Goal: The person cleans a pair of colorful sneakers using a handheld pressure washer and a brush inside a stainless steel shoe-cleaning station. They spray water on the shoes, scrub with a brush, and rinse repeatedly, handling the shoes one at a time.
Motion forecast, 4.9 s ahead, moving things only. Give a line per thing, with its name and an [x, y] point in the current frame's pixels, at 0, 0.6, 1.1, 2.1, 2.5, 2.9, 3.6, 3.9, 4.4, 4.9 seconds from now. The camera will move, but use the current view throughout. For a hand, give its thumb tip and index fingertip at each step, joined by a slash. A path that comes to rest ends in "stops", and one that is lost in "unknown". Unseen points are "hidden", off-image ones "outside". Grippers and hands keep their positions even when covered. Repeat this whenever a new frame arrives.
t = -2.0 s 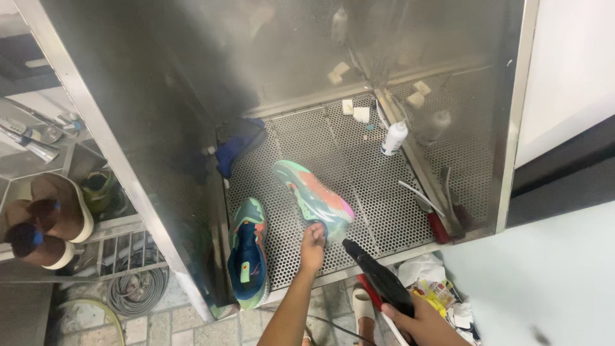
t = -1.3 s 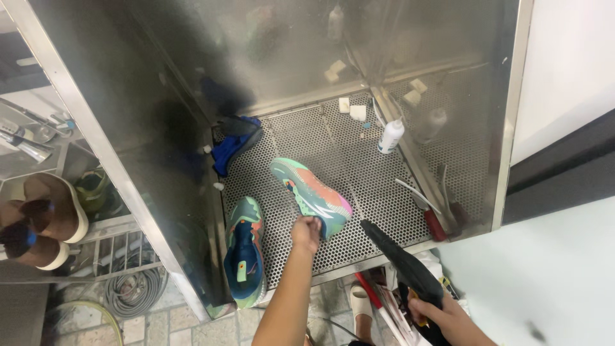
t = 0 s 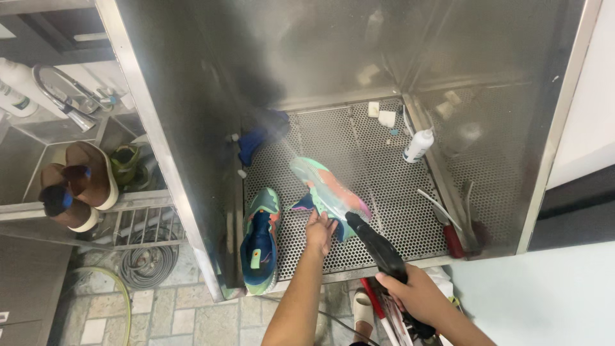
mint green and coral sneaker: [330, 195] [329, 196] [305, 206] [306, 200] [305, 198] [305, 198] [325, 210] [323, 196] [323, 197] [331, 193]
black pressure washer spray gun: [382, 252] [372, 243] [415, 263] [391, 241] [392, 236] [392, 233] [432, 252] [434, 253] [427, 257] [407, 263]
left hand: [324, 213]/[325, 203] [325, 214]/[326, 206] [319, 213]/[313, 201] [313, 202]/[301, 188] [312, 201]/[301, 195] [312, 202]/[301, 196] [327, 199]/[327, 191] [328, 188]/[324, 181] [345, 206]/[347, 187] [337, 200]/[341, 195]
right hand: [380, 277]/[394, 293] [369, 267]/[378, 279] [414, 286]/[418, 296] [388, 260]/[400, 275] [387, 257]/[396, 270] [387, 254]/[397, 267] [431, 280]/[431, 276] [431, 279]/[434, 281] [426, 280]/[435, 284] [407, 292]/[416, 296]

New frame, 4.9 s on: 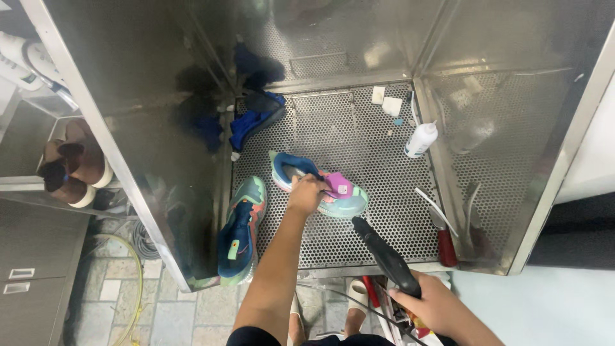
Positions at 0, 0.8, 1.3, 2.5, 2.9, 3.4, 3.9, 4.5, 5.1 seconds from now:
mint green and coral sneaker: [319, 188] [320, 184] [323, 183] [316, 180] [315, 179] [311, 178] [310, 172] stops
black pressure washer spray gun: [392, 263] [373, 264] [372, 264] [388, 258] [382, 253] [390, 250] [403, 258] [393, 250] [384, 249]
left hand: [326, 196]/[330, 191] [333, 194]/[336, 188] [334, 192]/[338, 188] [314, 182]/[301, 174] [314, 184]/[301, 177] [313, 183]/[301, 178] [327, 185]/[291, 176] [315, 182]/[268, 164] [313, 182]/[268, 165]
right hand: [391, 294]/[400, 296] [371, 292]/[377, 284] [368, 293]/[376, 287] [380, 280]/[388, 287] [376, 276]/[385, 278] [382, 275]/[390, 278] [396, 283]/[406, 284] [393, 281]/[401, 277] [384, 278]/[391, 280]

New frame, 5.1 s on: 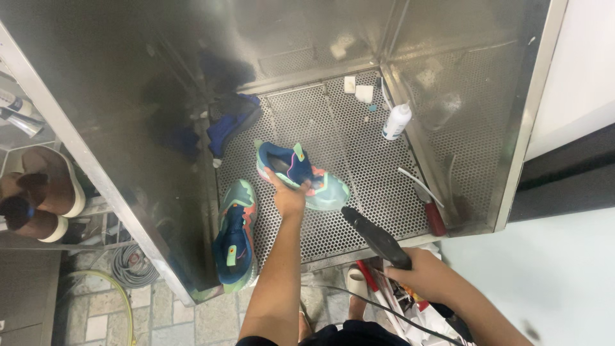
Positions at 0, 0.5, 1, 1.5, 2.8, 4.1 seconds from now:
mint green and coral sneaker: [302, 177] [300, 177] [300, 175] [300, 177] [300, 182] [279, 214]
black pressure washer spray gun: [384, 244] [389, 238] [382, 225] [383, 222] [399, 250] [399, 231]
left hand: [308, 185]/[263, 170] [307, 186]/[262, 170] [307, 186]/[263, 169] [306, 188]/[263, 171] [298, 171]/[300, 171] [270, 210]/[258, 208]
right hand: [387, 272]/[393, 273] [390, 263]/[397, 260] [380, 250]/[393, 258] [381, 246]/[393, 254] [397, 274]/[414, 287] [398, 254]/[400, 258]

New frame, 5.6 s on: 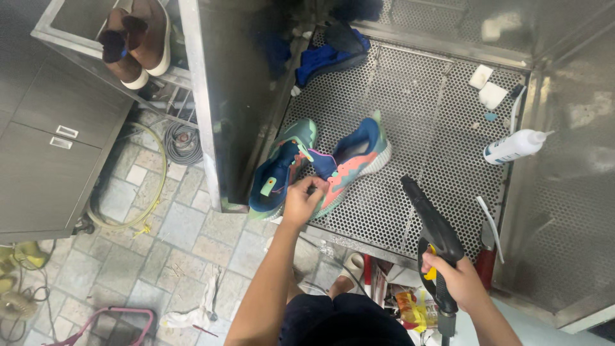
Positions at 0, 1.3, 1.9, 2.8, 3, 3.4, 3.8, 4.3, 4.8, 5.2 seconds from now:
mint green and coral sneaker: [350, 165] [353, 180] [359, 176] [372, 157] [371, 155] [341, 136] [342, 135] [345, 134] [366, 138] [405, 161]
black pressure washer spray gun: [439, 234] [433, 241] [450, 235] [453, 237] [450, 240] [428, 247] [417, 258] [411, 252] [433, 261] [436, 267]
left hand: [322, 183]/[321, 183] [335, 206]/[332, 205] [336, 215]/[327, 195] [347, 216]/[334, 197] [345, 211]/[333, 193] [351, 170]/[346, 162] [351, 159]/[352, 158] [350, 163]/[354, 162] [352, 140]/[327, 134] [384, 165]/[383, 163]
right hand: [428, 256]/[425, 256] [421, 261]/[419, 261] [435, 259]/[432, 258] [438, 259]/[436, 256] [434, 261]/[433, 259] [415, 272]/[414, 273] [403, 282]/[408, 291] [396, 273]/[403, 284] [412, 281]/[419, 288] [414, 289]/[427, 300]

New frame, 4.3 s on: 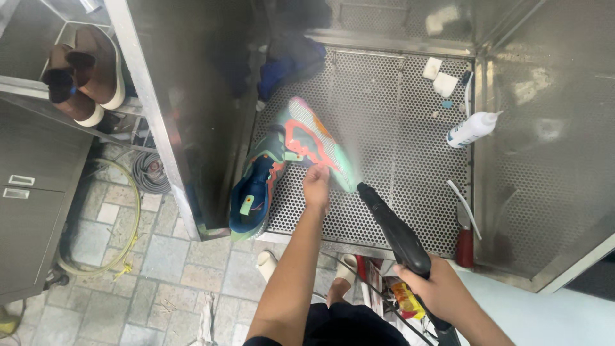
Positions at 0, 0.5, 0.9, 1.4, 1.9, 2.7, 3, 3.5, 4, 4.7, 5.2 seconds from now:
mint green and coral sneaker: [315, 142] [337, 142] [377, 156] [389, 151] [390, 151] [390, 152] [392, 147] [394, 146] [406, 146] stops
black pressure washer spray gun: [406, 244] [427, 248] [431, 254] [422, 241] [418, 238] [410, 234] [407, 236] [414, 241] [408, 232] [387, 222] [414, 235]
left hand: [326, 169]/[330, 167] [324, 147]/[298, 145] [359, 164]/[358, 163] [367, 169]/[372, 164] [367, 170]/[371, 165] [366, 168]/[370, 164] [366, 166]/[368, 160] [348, 159]/[336, 150] [366, 174]/[348, 147] [365, 174]/[348, 149] [369, 171]/[348, 137]
right hand: [396, 268]/[405, 278] [413, 272]/[420, 277] [417, 280]/[430, 287] [413, 269]/[424, 267] [411, 267]/[417, 265] [403, 263]/[411, 263] [397, 266]/[410, 269] [404, 267]/[415, 272] [401, 264]/[410, 267] [383, 253]/[394, 256] [402, 262]/[410, 262]

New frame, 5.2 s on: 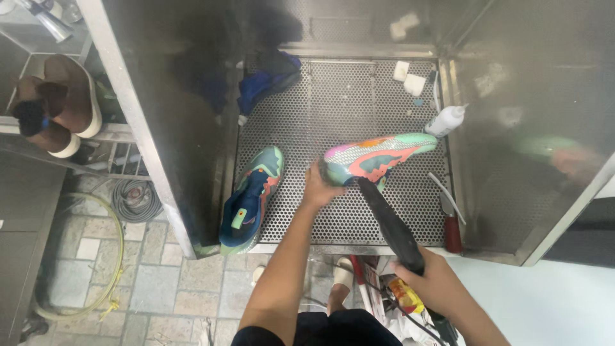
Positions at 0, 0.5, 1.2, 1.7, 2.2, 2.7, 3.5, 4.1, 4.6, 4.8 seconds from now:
mint green and coral sneaker: [379, 159] [358, 146] [324, 142] [324, 141] [331, 140] [332, 143] [345, 134] [334, 132] stops
black pressure washer spray gun: [400, 236] [419, 267] [409, 248] [403, 244] [405, 242] [407, 245] [416, 249] [414, 253] [406, 248] [403, 245]
left hand: [348, 185]/[324, 155] [353, 178]/[329, 169] [345, 168]/[316, 161] [345, 170]/[318, 163] [346, 172]/[317, 158] [345, 170]/[317, 157] [345, 177]/[329, 150] [345, 190]/[332, 149] [346, 189]/[337, 151] [345, 190]/[339, 152]
right hand: [394, 265]/[400, 264] [413, 295]/[417, 294] [404, 274]/[412, 283] [398, 269]/[405, 277] [400, 267]/[405, 275] [402, 270]/[408, 278] [408, 274]/[414, 283] [406, 277]/[411, 283] [400, 270]/[403, 278] [395, 268]/[403, 281]

